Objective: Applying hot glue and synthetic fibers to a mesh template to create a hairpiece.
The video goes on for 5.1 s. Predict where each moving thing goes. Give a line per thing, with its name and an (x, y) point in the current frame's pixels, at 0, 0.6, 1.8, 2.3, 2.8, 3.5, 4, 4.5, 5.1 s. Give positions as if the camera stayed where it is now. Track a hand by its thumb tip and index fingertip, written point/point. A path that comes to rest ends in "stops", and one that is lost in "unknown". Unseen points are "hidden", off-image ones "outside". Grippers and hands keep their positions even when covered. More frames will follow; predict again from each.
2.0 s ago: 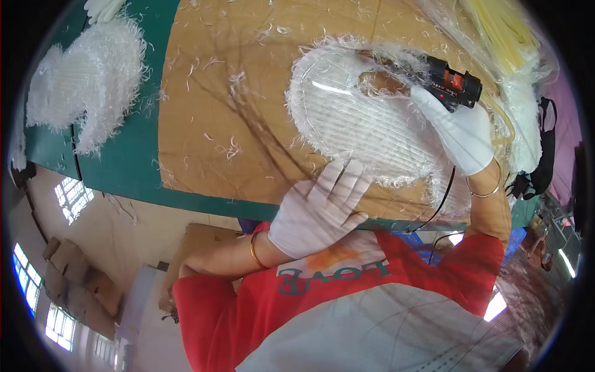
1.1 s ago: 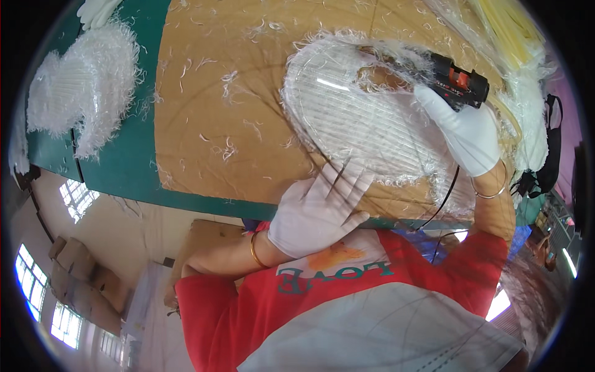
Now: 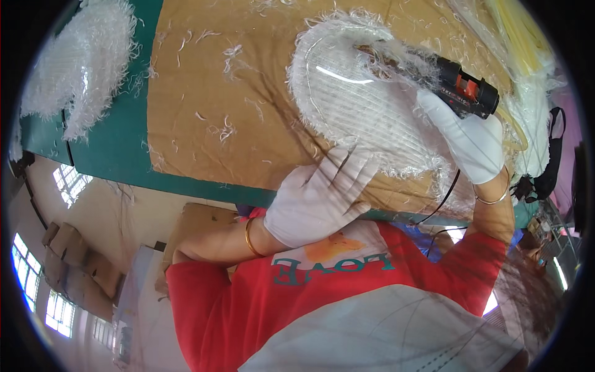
black and orange hot glue gun: (446, 81) (445, 91) (438, 97) (441, 136) (421, 135) (433, 143) (434, 146) (443, 146) (433, 152)
left hand: (355, 203)/(365, 161) (355, 203)/(365, 163) (354, 202)/(364, 161) (356, 199)/(366, 160) (357, 201)/(366, 161) (353, 200)/(363, 162) (359, 200)/(365, 153) (351, 199)/(357, 154) (344, 194)/(346, 147)
right hand: (418, 111)/(411, 87) (429, 123)/(409, 100) (414, 123)/(415, 104) (413, 149)/(431, 134) (381, 147)/(403, 143) (397, 150)/(414, 149) (408, 159)/(419, 140) (416, 151)/(425, 140) (409, 152)/(423, 147)

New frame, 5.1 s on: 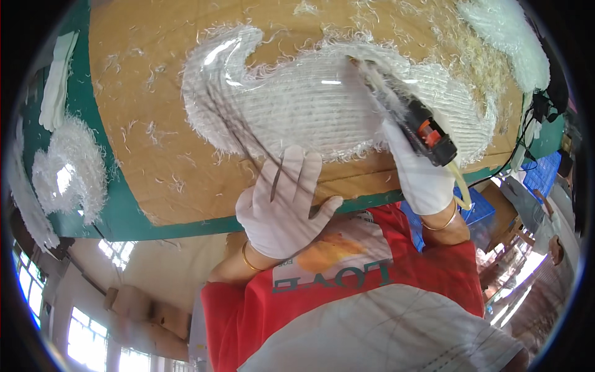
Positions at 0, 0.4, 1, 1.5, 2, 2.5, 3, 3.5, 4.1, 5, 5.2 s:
black and orange hot glue gun: (410, 114) (392, 114) (406, 100) (423, 108) (443, 125) (413, 108) (429, 117) (443, 131) (432, 136) (440, 131) (445, 129)
left hand: (330, 195)/(310, 150) (312, 205)/(299, 162) (323, 203)/(310, 159) (324, 200)/(309, 154) (314, 200)/(302, 157) (325, 200)/(304, 155) (328, 198)/(300, 152) (327, 195)/(301, 155) (314, 198)/(291, 157) (304, 198)/(281, 155) (303, 196)/(279, 154)
right hand: (382, 126)/(398, 113) (368, 130)/(394, 114) (391, 134)/(394, 107) (393, 127)/(403, 109) (410, 138)/(418, 119) (381, 121)/(403, 115) (406, 133)/(413, 118) (414, 137)/(422, 126) (401, 140)/(419, 136) (412, 134)/(423, 133) (420, 136)/(426, 127)

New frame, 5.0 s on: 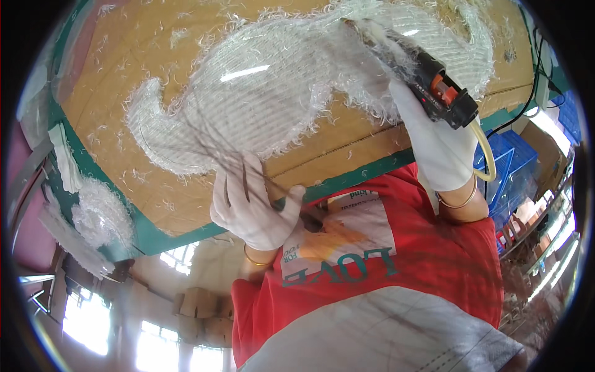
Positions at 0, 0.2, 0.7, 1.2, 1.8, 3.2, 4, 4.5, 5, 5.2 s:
black and orange hot glue gun: (424, 73) (434, 68) (445, 72) (457, 80) (479, 105) (470, 99) (550, 100) (502, 4) (514, 20) (514, 20)
left hand: (291, 184)/(247, 152) (288, 183)/(244, 152) (291, 182)/(244, 154) (285, 184)/(241, 154) (280, 181)/(232, 155) (271, 184)/(226, 158) (270, 174)/(233, 143) (273, 166)/(237, 152) (392, 54)/outside (380, 56)/outside
right hand: (382, 88)/(405, 81) (400, 87)/(411, 71) (406, 83)/(422, 76) (425, 92)/(433, 75) (444, 104)/(454, 87) (440, 105)/(447, 88) (548, 104)/(524, 95) unknown

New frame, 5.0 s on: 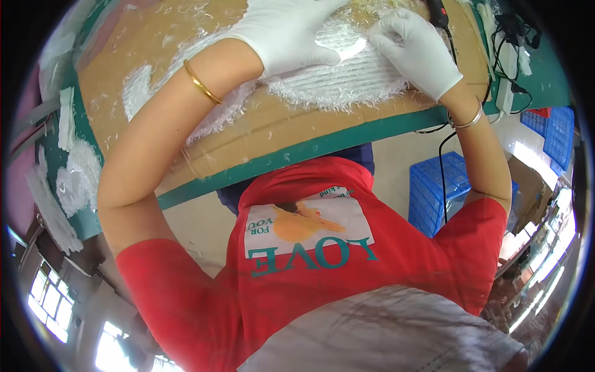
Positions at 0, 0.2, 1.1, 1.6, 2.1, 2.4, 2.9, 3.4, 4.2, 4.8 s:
left hand: (337, 54)/outside (332, 60)/(345, 12) (338, 54)/(331, 9) (308, 46)/outside (305, 49)/(296, 11) (308, 56)/(299, 21) (318, 26)/(298, 13) outside/(306, 18) (316, 13)/(300, 24) (317, 22)/(309, 18)
right hand: (375, 39)/(380, 31) (380, 55)/(378, 45) (388, 71)/(360, 35) (363, 78)/(334, 54) (346, 48)/(330, 7) (348, 43)/(327, 32) (354, 67)/(337, 31) (343, 111)/(313, 86) (336, 119)/(317, 99) (327, 28)/(325, 24)

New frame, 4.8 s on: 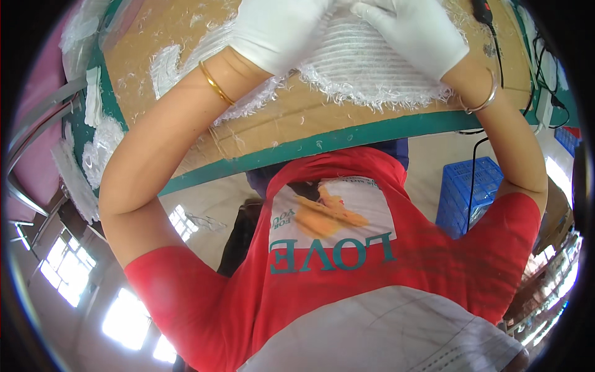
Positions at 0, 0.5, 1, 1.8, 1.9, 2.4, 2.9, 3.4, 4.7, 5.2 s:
left hand: (341, 5)/(332, 0) (325, 26)/(320, 23) (346, 49)/(345, 14) (267, 53)/(273, 7) (268, 55)/(275, 17) (279, 17)/(279, 19) (278, 55)/(276, 44) (250, 51)/(211, 2) (237, 70)/(218, 35) (228, 74)/(210, 41)
right hand: (351, 11)/(350, 7) (365, 30)/(365, 25) (377, 63)/(357, 40) (318, 40)/outside (327, 48)/(306, 4) (324, 48)/(310, 11) (336, 53)/(334, 38) (315, 39)/(273, 15) (284, 56)/(260, 49) (237, 58)/(231, 48)

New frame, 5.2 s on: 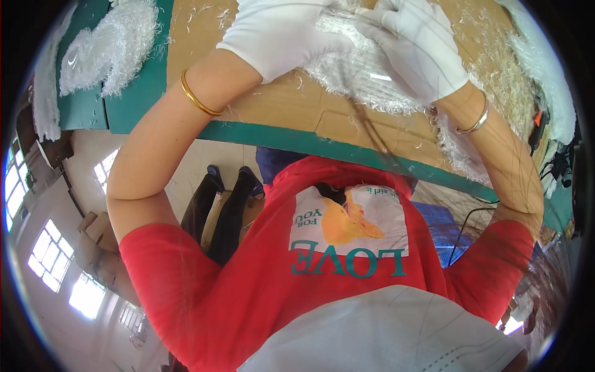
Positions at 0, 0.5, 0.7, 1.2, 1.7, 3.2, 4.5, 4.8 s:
white fuzzy mustache-shaped template: (442, 88) (442, 88) (442, 88) (442, 88) (420, 65) (427, 83) (392, 73) (391, 76)
left hand: (344, 42)/outside (325, 36)/(316, 24) outside (298, 0)/outside (285, 40)/(293, 6) outside (251, 49)/(256, 62) (250, 45)/(254, 59)
right hand: (370, 38)/(370, 25) (404, 81)/(382, 57) (398, 57)/(379, 27) outside (348, 117)/(346, 77) (320, 50)/(347, 51) (286, 64)/(292, 40) (263, 83)/(276, 47)

